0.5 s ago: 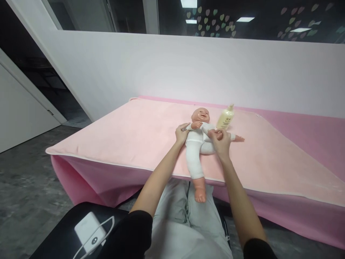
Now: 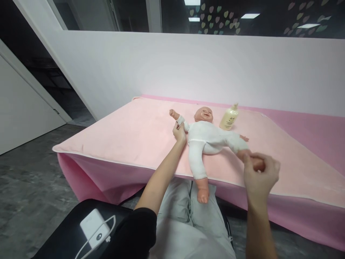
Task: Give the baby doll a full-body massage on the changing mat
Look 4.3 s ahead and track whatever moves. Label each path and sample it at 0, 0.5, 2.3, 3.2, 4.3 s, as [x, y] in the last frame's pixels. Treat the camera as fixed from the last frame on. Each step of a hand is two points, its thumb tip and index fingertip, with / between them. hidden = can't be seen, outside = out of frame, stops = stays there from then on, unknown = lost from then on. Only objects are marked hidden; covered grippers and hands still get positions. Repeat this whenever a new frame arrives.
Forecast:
right hand: [242, 155]/[246, 157] [229, 155]/[232, 156] [230, 129]/[225, 129] [233, 128]/[230, 128] [231, 129]/[229, 127]

